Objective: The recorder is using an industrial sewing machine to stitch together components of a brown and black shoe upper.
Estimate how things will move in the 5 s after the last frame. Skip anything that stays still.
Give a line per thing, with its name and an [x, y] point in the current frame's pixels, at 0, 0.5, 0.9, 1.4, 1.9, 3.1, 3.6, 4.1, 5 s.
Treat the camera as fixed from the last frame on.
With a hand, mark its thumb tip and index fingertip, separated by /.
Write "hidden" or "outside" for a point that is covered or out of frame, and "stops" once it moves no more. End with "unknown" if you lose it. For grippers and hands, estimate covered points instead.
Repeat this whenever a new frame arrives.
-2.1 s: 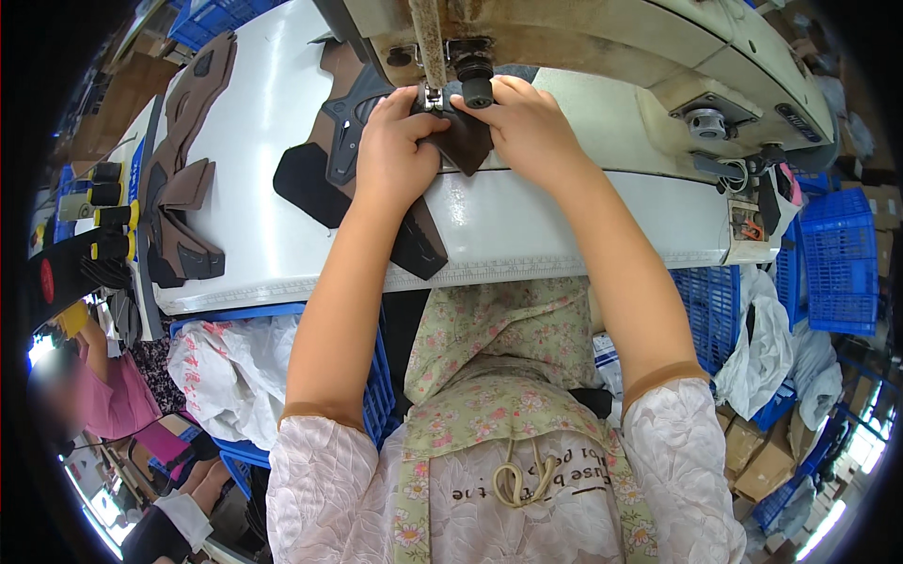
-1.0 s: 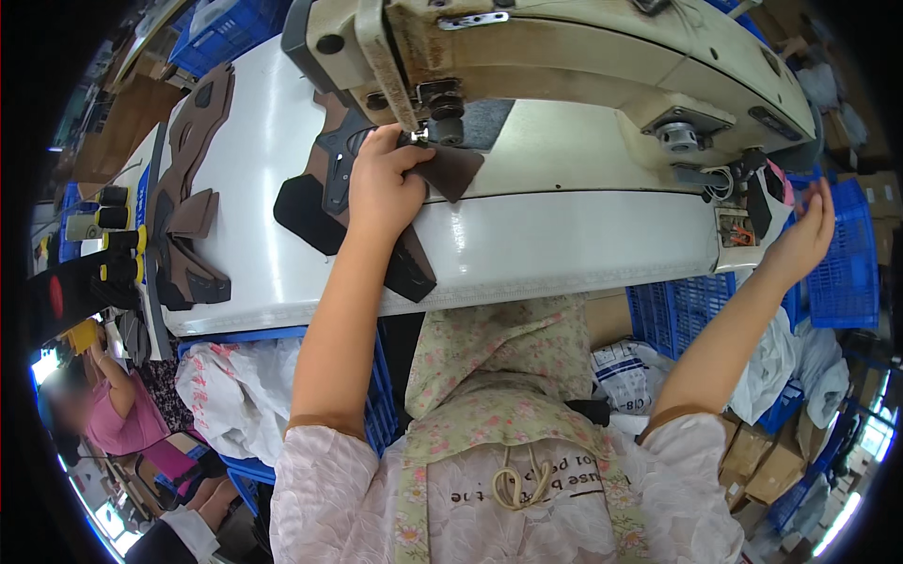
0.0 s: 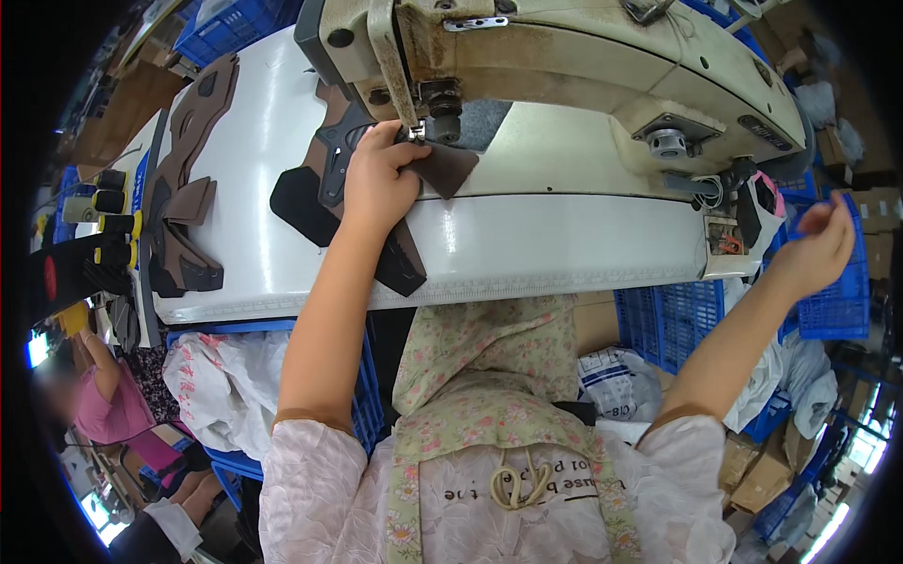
brown and black shoe upper: [378, 149] [383, 151] [391, 143] [425, 142] [412, 151] [402, 155] [405, 154] stops
left hand: [396, 173]/[425, 146] [395, 179]/[417, 156] [391, 182]/[420, 158] [365, 166]/[405, 155] [385, 200]/[413, 160] [381, 198]/[405, 159] [383, 194]/[407, 156] [384, 187]/[407, 152] [385, 185]/[405, 160]
right hand: [840, 208]/[829, 190] [577, 65]/[560, 56] [536, 72]/[550, 39] [558, 134]/[551, 100] [500, 200]/[475, 164] [458, 185]/[439, 158] [461, 180]/[443, 153] [463, 176]/[445, 149] [467, 174]/[437, 146]

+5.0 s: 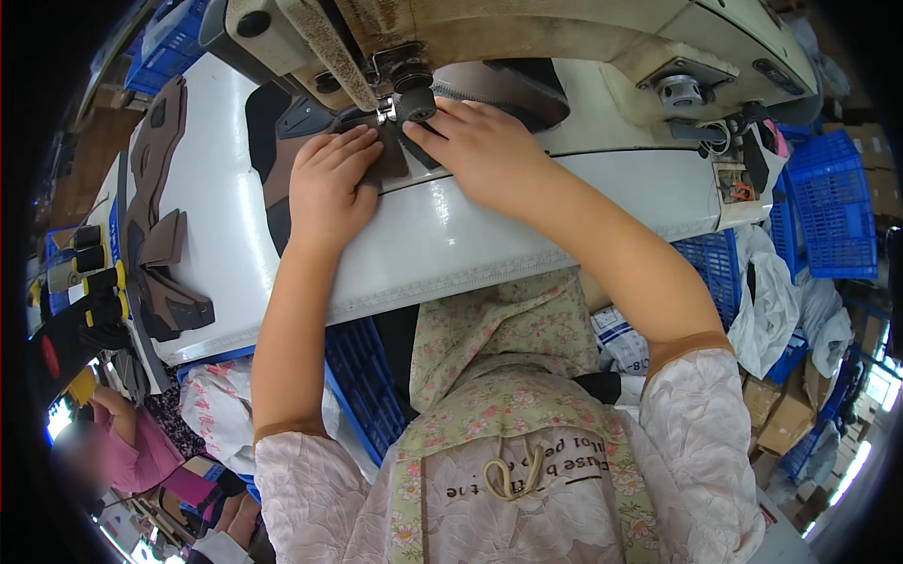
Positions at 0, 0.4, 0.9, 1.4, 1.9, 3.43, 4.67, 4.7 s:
brown and black shoe upper: [378, 134] [377, 133] [377, 130] [377, 124] [373, 121] [372, 118] stops
left hand: [359, 178]/[377, 146] [359, 179]/[375, 147] [350, 174]/[372, 145] [354, 176]/[375, 146] [336, 171]/[364, 142] [327, 165]/[359, 139] [343, 145]/[366, 122] [344, 141]/[366, 120]
right hand: [449, 149]/[410, 124] [452, 149]/[408, 123] [452, 161]/[424, 145] [458, 162]/[432, 146] [471, 165]/[431, 154] [463, 158]/[416, 148] [453, 143]/[403, 131] [452, 142]/[403, 130]

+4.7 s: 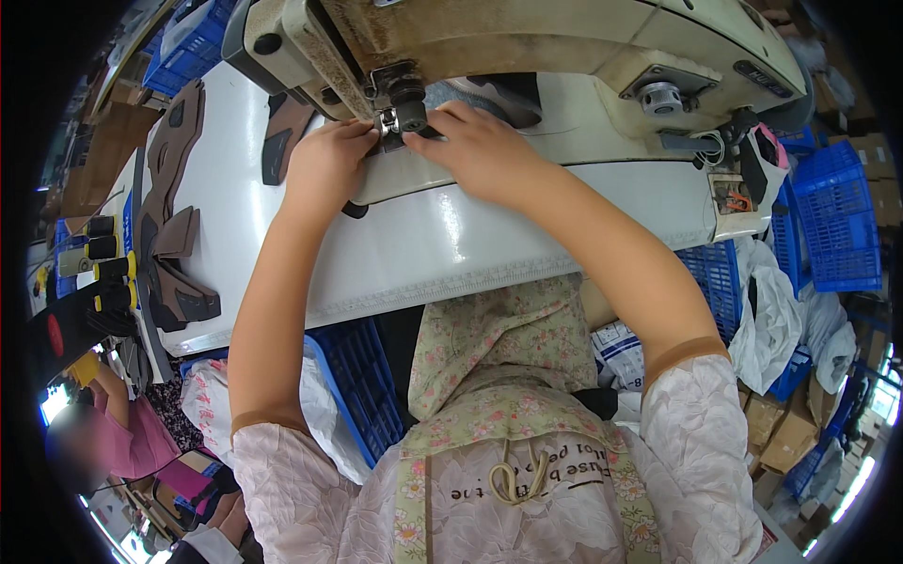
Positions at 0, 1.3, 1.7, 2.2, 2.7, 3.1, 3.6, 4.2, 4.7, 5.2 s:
brown and black shoe upper: [378, 124] [379, 112] [380, 113] [379, 112] [380, 110] [380, 107] [401, 103] [405, 107] [391, 109] [391, 109]
orange-handled scissors: [735, 202] [735, 202] [735, 202] [735, 202] [735, 202] [735, 202] [735, 202] [735, 202] [727, 192] [759, 206]
left hand: [353, 150]/[374, 131] [357, 133]/[372, 120] [354, 139]/[370, 124] [354, 138]/[372, 121] [354, 138]/[371, 120] [354, 136]/[370, 119] [348, 139]/[368, 117] [348, 142]/[367, 121] [329, 145]/[333, 137] [336, 137]/[351, 123]
right hand: [454, 154]/[409, 141] [445, 143]/[409, 130] [436, 146]/[412, 135] [440, 148]/[409, 130] [440, 146]/[409, 127] [440, 146]/[411, 129] [819, 143]/[811, 132] [788, 50]/[792, 71] [723, 198]/[722, 182] [745, 209]/[751, 207]

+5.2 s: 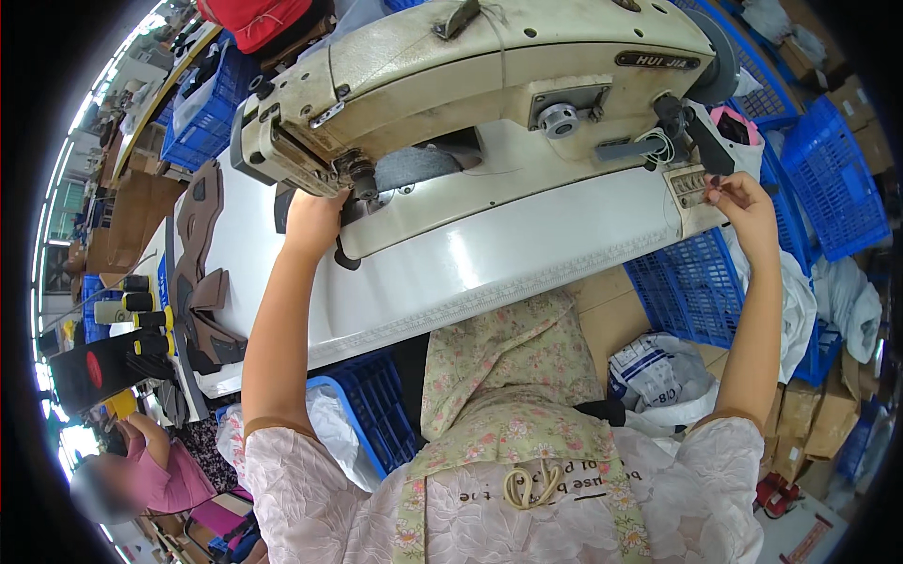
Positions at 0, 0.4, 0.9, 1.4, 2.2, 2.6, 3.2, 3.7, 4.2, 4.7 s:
brown and black shoe upper: [375, 175] [299, 208] [300, 216] [300, 216] [279, 225] [280, 226] [283, 217] [273, 245] [259, 256] [263, 264]
orange-handled scissors: [717, 186] [571, 249] [289, 244] [349, 270] [347, 238] [343, 239] [348, 243] [683, 178] [698, 197] [698, 197]
left hand: [334, 205]/[344, 191] [349, 219]/[343, 212] [375, 232]/[370, 207] [369, 223]/[365, 191] [317, 246]/[309, 216] [315, 248]/[307, 217] [321, 243]/[314, 213] [305, 249]/[303, 217] [302, 239]/[298, 223] [306, 254]/[303, 227]
right hand: [710, 195]/[715, 190] [555, 230]/[546, 228] [280, 250]/[322, 153] [342, 257]/[332, 231] [347, 212]/[335, 231] [341, 212]/[331, 226] [344, 217]/[340, 229] [678, 187]/[676, 174] [723, 132]/[719, 123] [658, 69]/[660, 61]

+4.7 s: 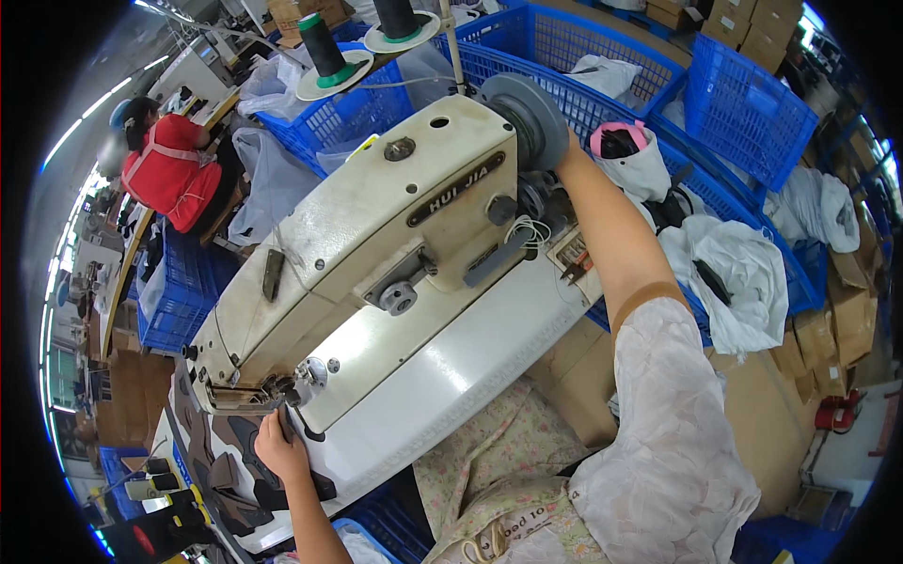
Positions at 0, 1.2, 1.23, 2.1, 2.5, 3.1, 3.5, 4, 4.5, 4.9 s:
brown and black shoe upper: [254, 448] [254, 456] [255, 455] [243, 431] [280, 436] [279, 452] [292, 448] [324, 455] [334, 469] [338, 465]
black fabric panel: hidden hidden hidden [676, 84] [460, 379] [329, 451] [323, 459] [357, 453] [340, 458] [320, 441]
left hand: [285, 432]/[274, 411] [286, 435]/[273, 419] [285, 435]/[274, 419] [250, 410]/[247, 401] [293, 419]/[288, 417] [301, 442]/[309, 430] [293, 451]/[293, 441] [320, 452]/[315, 438] [307, 452]/[303, 436] [300, 417]/[300, 407]
right hand: [518, 127]/[518, 117] [502, 135]/[506, 131] [502, 134]/[505, 130] [663, 97]/[680, 96] [472, 421]/[459, 370] [341, 470]/[346, 451] [403, 452]/[386, 435] [390, 423]/[376, 386] [402, 413]/[377, 382] [404, 416]/[384, 387]

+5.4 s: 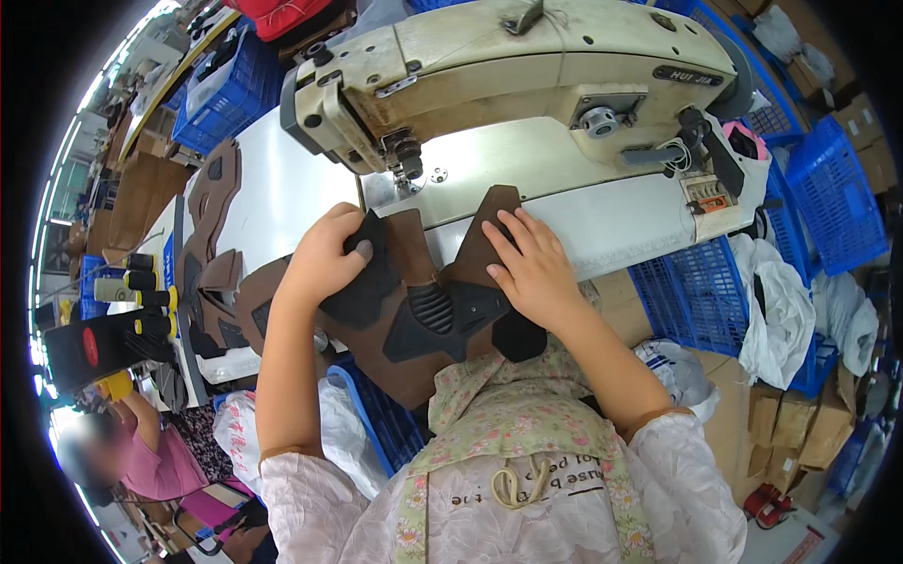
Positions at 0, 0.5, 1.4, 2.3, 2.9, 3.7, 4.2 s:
brown and black shoe upper: [388, 296] [357, 300] [378, 308] [382, 309] [384, 309] [395, 319] [396, 320]
black fabric panel: [361, 275] [312, 294] [362, 275] [351, 273] [390, 249] [403, 227] [406, 224]
left hand: [367, 247]/[362, 231] [306, 253]/[293, 247] [398, 208]/[395, 190] [370, 200]/[364, 185] [389, 229]/[384, 213] [406, 247]/[402, 215] [409, 245]/[404, 214]
right hand: [495, 267]/[491, 227] [421, 278]/[433, 223] [426, 286]/[438, 229] unknown

